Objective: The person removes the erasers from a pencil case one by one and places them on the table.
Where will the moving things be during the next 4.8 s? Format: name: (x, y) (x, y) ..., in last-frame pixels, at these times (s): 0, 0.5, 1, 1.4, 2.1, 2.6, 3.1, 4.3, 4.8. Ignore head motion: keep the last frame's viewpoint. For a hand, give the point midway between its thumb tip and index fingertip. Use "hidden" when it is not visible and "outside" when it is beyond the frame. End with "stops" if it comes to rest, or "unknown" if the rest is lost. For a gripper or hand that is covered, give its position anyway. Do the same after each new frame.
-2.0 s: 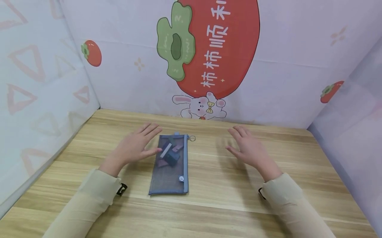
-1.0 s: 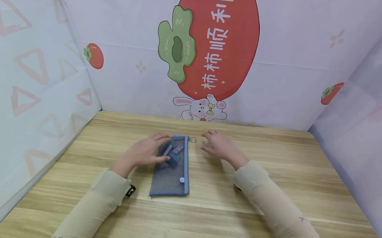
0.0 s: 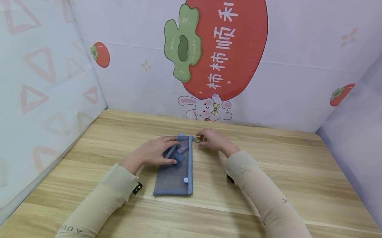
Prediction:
right hand: (197, 141) (196, 142) (196, 142) (196, 142) (196, 144) (196, 147) (196, 150) (194, 158) (194, 158)

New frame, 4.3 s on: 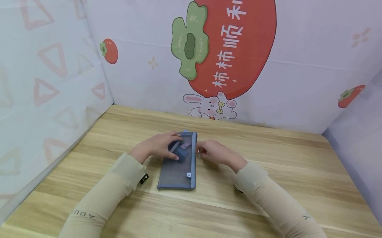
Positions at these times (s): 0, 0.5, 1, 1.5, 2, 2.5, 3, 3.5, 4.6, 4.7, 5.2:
right hand: (198, 155) (198, 155) (199, 153) (198, 154) (198, 158) (198, 164) (197, 169) (196, 175) (194, 189) stops

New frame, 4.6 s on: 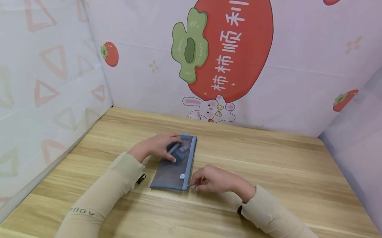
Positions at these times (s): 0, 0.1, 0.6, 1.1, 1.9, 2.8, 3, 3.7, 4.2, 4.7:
right hand: (194, 190) (194, 190) (194, 189) (196, 177) (198, 156) (196, 160) (196, 160) (196, 163) (196, 159) (187, 154)

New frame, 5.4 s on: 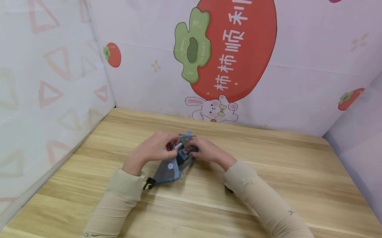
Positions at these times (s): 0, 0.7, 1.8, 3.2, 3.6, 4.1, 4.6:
purple eraser: (189, 150) (189, 151) (188, 154) (199, 150) (202, 150) (206, 151) (210, 152)
right hand: (187, 152) (187, 152) (186, 156) (197, 151) (200, 151) (205, 151) (208, 153)

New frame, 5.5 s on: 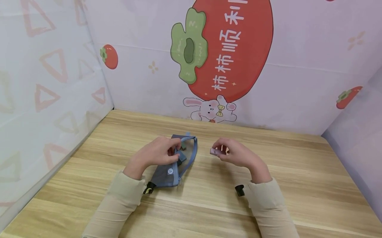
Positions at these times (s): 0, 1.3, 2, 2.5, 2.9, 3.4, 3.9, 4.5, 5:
purple eraser: (217, 153) (234, 148) (245, 147) (250, 149) (253, 152) (255, 156) (254, 160) stops
right hand: (216, 154) (233, 150) (244, 148) (248, 151) (253, 154) (254, 158) (253, 161) (252, 163) (250, 156)

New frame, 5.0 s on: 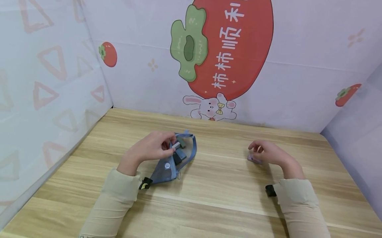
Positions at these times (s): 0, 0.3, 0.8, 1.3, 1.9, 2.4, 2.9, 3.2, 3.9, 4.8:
right hand: (250, 154) (245, 151) (235, 150) (225, 151) (216, 152) (210, 151) (202, 151) (196, 152) (186, 154) (178, 155)

